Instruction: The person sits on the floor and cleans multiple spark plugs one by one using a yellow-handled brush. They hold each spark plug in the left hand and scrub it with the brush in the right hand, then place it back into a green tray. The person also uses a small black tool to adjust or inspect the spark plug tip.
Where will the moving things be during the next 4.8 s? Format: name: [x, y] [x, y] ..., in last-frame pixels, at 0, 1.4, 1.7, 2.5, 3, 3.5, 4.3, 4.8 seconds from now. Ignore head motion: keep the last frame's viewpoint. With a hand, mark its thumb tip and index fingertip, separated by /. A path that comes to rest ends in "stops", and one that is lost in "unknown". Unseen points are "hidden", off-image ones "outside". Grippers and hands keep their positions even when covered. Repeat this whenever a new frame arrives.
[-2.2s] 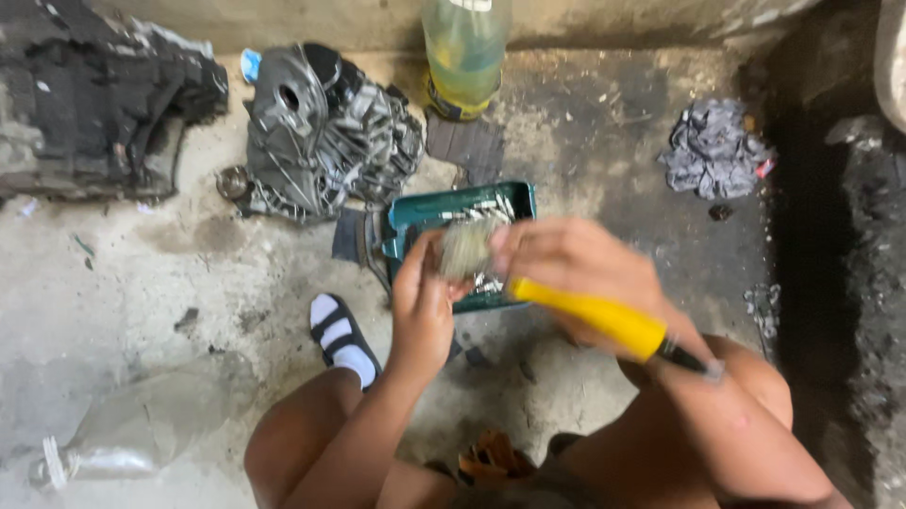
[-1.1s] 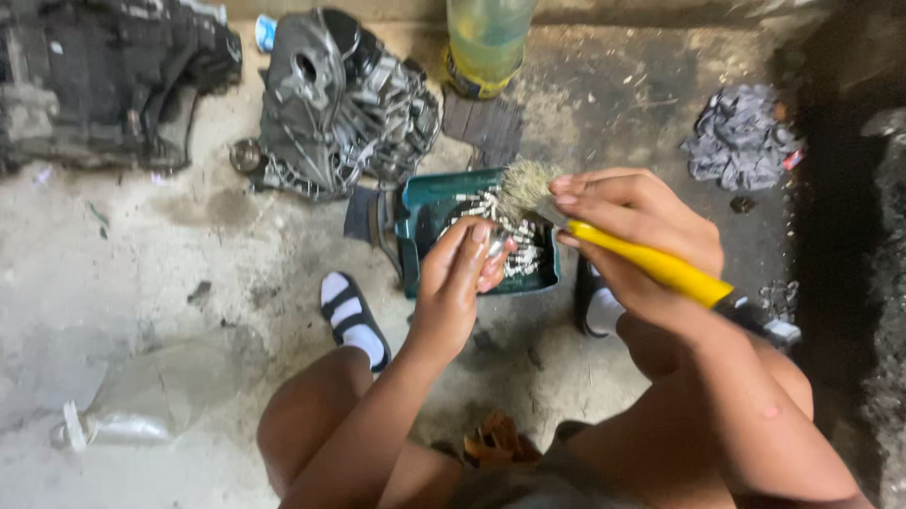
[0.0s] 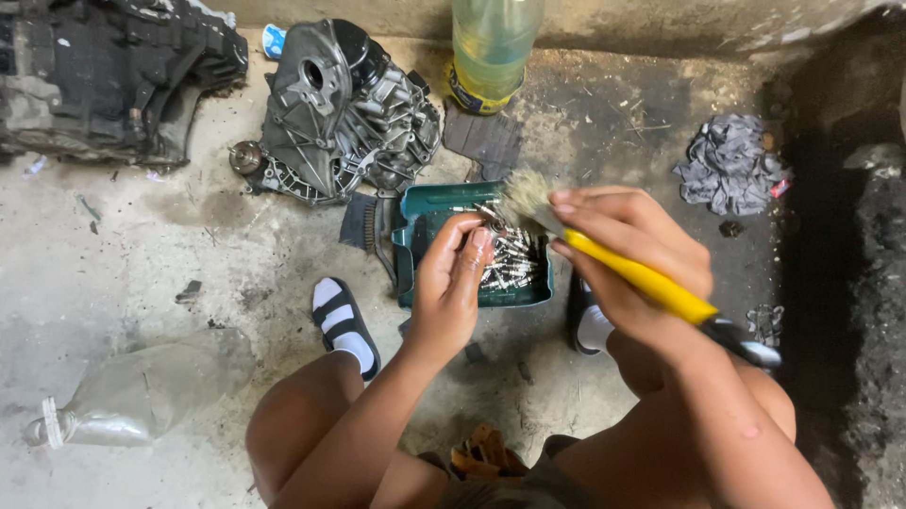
yellow-handled paintbrush: [633, 271] [607, 314] [649, 255] [648, 278] [589, 328] [653, 257] [574, 316] [599, 258]
left hand: [482, 237]/[495, 233] [477, 239]/[488, 219] [468, 234]/[481, 221] [451, 242]/[478, 236] [456, 244]/[485, 238] [477, 233]/[483, 222] [467, 253]/[485, 223] [475, 243]/[492, 225]
right hand: [553, 246]/[565, 215] [542, 255]/[547, 233] [576, 218]/[591, 193] [576, 225]/[578, 208] [539, 277]/[534, 260] [580, 222]/[601, 195] [536, 276]/[530, 252] [548, 231]/[549, 204]

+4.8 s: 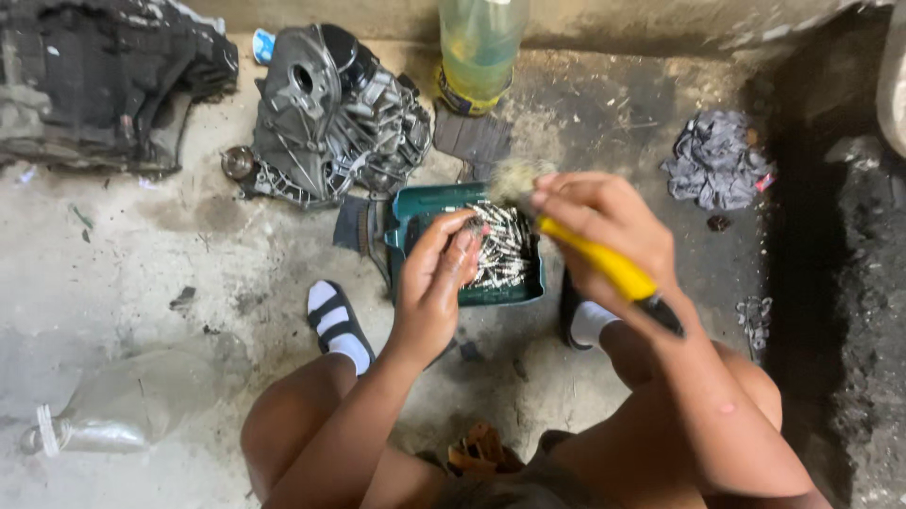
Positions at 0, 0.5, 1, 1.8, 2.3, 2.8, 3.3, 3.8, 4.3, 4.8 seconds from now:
yellow-handled paintbrush: [586, 252] [591, 291] [533, 211] [562, 174] [590, 137] [676, 153] [668, 156] [608, 213] [599, 199] [567, 251]
spark plug: hidden hidden [464, 211] [431, 223] [445, 198] [501, 211] [509, 220] [467, 220] [452, 202] [444, 233]
left hand: [466, 241]/[483, 223] [478, 239]/[490, 208] [481, 218]/[479, 198] [438, 236]/[436, 212] [451, 200]/[449, 183] [509, 211]/[512, 198] [517, 217]/[522, 208] [484, 215]/[488, 202] [442, 208]/[455, 202] [435, 223]/[450, 223]
right hand: [537, 226]/[536, 200] [537, 249]/[537, 230] [515, 220]/[511, 209] [447, 241]/[452, 233] [589, 126]/[563, 121] [652, 167]/[652, 137] [637, 176]/[645, 141] [551, 212]/[558, 183] [532, 203]/[540, 172] [509, 227]/[517, 203]

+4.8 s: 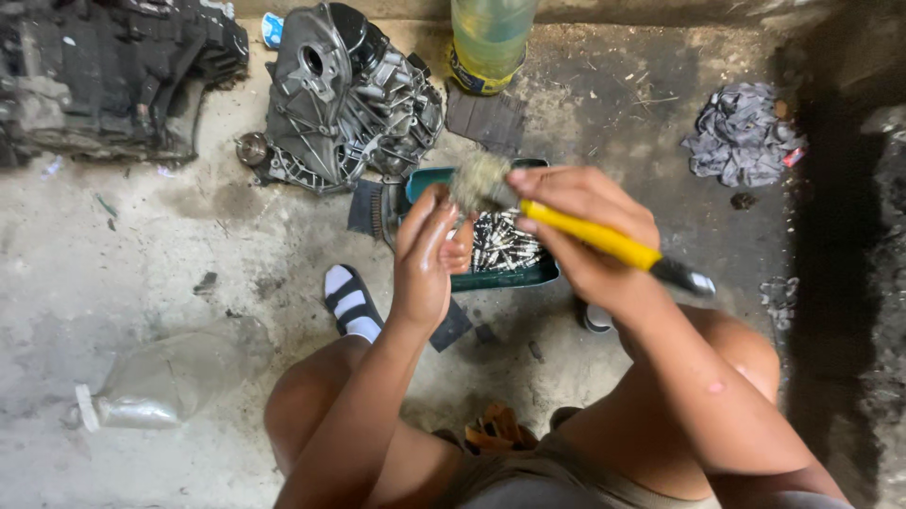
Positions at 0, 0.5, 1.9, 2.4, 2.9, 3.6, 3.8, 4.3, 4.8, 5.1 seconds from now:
yellow-handled paintbrush: [580, 230] [586, 236] [639, 178] [580, 242] [595, 203] [608, 195] [583, 240] [610, 198] [584, 213] [585, 225]
spark plug: [456, 215] [459, 204] [474, 189] [487, 191] [499, 194] [495, 182] [474, 194] [466, 194] [473, 193] [474, 187]
left hand: [446, 206]/[462, 205] [440, 199]/[466, 207] [480, 194]/[482, 180] [487, 196]/[494, 192] [491, 197]/[511, 197] [490, 190]/[505, 184] [484, 193]/[491, 184] [467, 200]/[475, 182] [479, 201]/[482, 184] [480, 196]/[478, 171]
right hand: [521, 208]/[529, 183] [520, 210]/[529, 184] [577, 176]/[592, 145] [535, 213]/[544, 189] [554, 187]/[559, 167] [556, 185]/[560, 162] [540, 211]/[542, 191] [557, 185]/[564, 161] [536, 192]/[545, 168] [542, 204]/[544, 183]

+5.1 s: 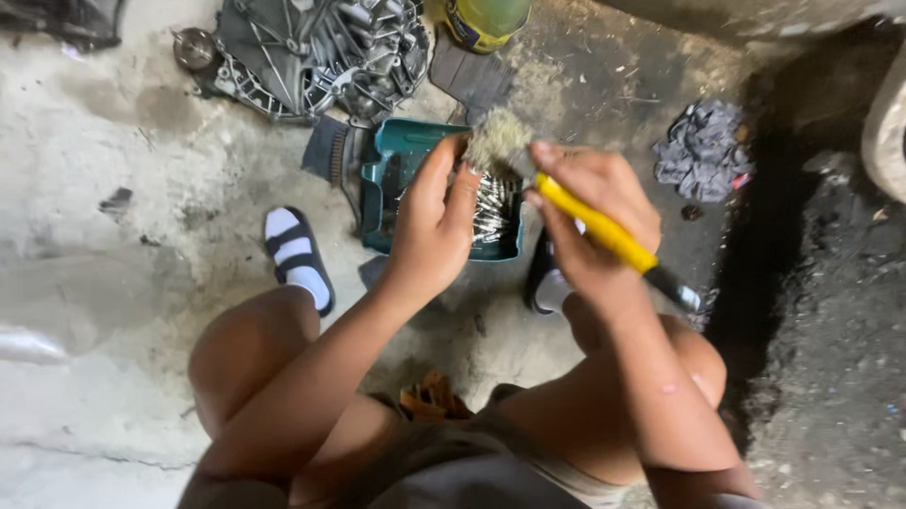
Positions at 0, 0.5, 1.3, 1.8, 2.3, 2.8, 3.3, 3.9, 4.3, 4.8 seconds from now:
yellow-handled paintbrush: [580, 213] [610, 193] [590, 211] [592, 198] [602, 176] [625, 214] [586, 222] [589, 222] [559, 177] [540, 165]
spark plug: [465, 150] [469, 140] [464, 155] [472, 150] [488, 153] stops
left hand: [472, 161]/[473, 134] [471, 151]/[470, 128] [474, 158]/[468, 128] [479, 163]/[475, 132] [479, 167]/[495, 145] [475, 160]/[492, 144] [478, 167]/[483, 159] [473, 153]/[479, 159] [472, 151]/[478, 155] [496, 163]/[490, 133]
right hand: [539, 182]/[550, 161] [550, 168]/[568, 144] [542, 170]/[561, 147] [543, 169]/[561, 145] [556, 160]/[576, 135] [577, 180]/[602, 158] [542, 191]/[559, 167] [549, 192]/[564, 169] [525, 178]/[537, 156] [447, 232]/[452, 224]

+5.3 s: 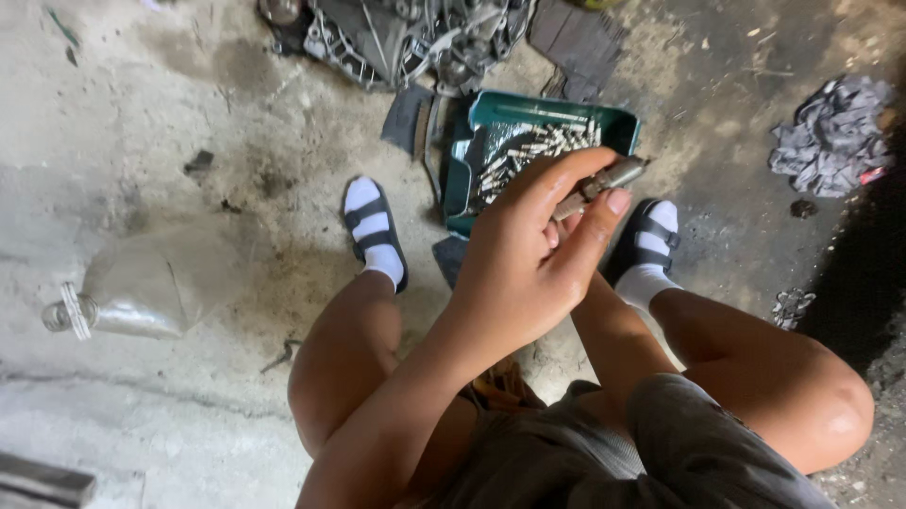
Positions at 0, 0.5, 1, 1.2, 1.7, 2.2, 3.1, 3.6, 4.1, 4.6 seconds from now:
yellow-handled paintbrush: [644, 150] [625, 135] [763, 169] [750, 260] [757, 257] [724, 291] [741, 260] [751, 235] [738, 279] [811, 230]
spark plug: [602, 184] [558, 138] [577, 153] [578, 185] [585, 176] [565, 193] [578, 183] [585, 176] [596, 187] [607, 197]
left hand: [619, 208]/[613, 160] [575, 159]/[569, 130] [577, 163]/[588, 150] [590, 185]/[608, 161] [568, 188]/[587, 172] [594, 185]/[585, 151] [568, 167]/[583, 161] [576, 165]/[596, 173] [577, 165]/[595, 169] [600, 183]/[609, 187]
right hand: [510, 201]/[516, 195] [616, 114]/[608, 122] [705, 179]/[705, 145] [685, 224]/[718, 198] [701, 207]/[733, 200] [673, 236]/[713, 226] [673, 216]/[712, 194] [694, 204]/[731, 183] [671, 234]/[707, 220] [733, 215]/[765, 184]

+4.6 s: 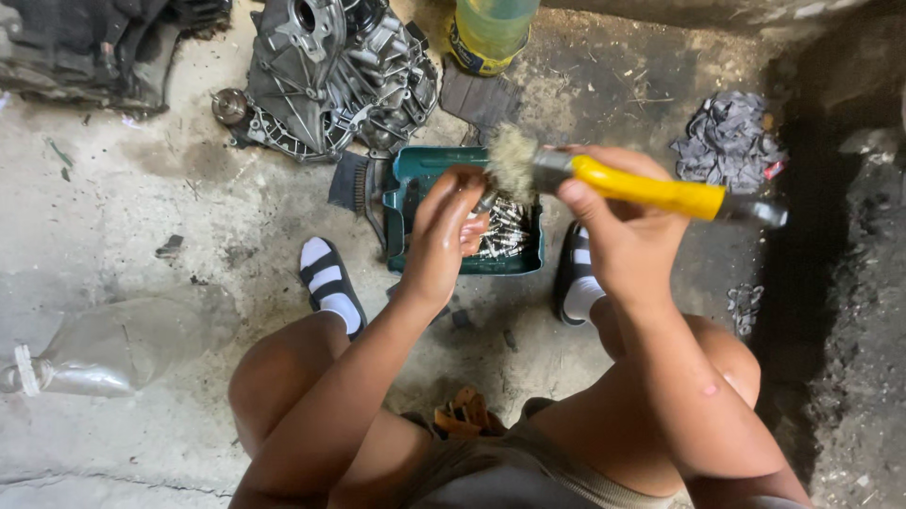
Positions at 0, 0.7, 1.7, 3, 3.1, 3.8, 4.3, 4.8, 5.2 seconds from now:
yellow-handled paintbrush: [630, 187] [660, 161] [598, 228] [542, 240] [535, 246] [542, 244] [567, 239] [630, 202] [652, 178]
spark plug: [484, 199] [481, 187] hidden [454, 152] [456, 158] [468, 150] [474, 143] [462, 173] [463, 177]
left hand: [474, 188]/[485, 191] [471, 177]/[484, 188] [478, 186]/[498, 179] [442, 147]/[477, 150] [440, 144]/[471, 144] [455, 142]/[487, 145] [453, 142]/[490, 149] [448, 143]/[464, 145] [436, 144]/[471, 145]
right hand: [569, 188]/[585, 158] [613, 157]/[618, 135] [547, 194]/[567, 172] [494, 225]/[502, 209] [496, 230]/[503, 211] [517, 212]/[518, 209] [514, 215]/[529, 198] [567, 193]/[586, 178] [576, 176]/[601, 150]

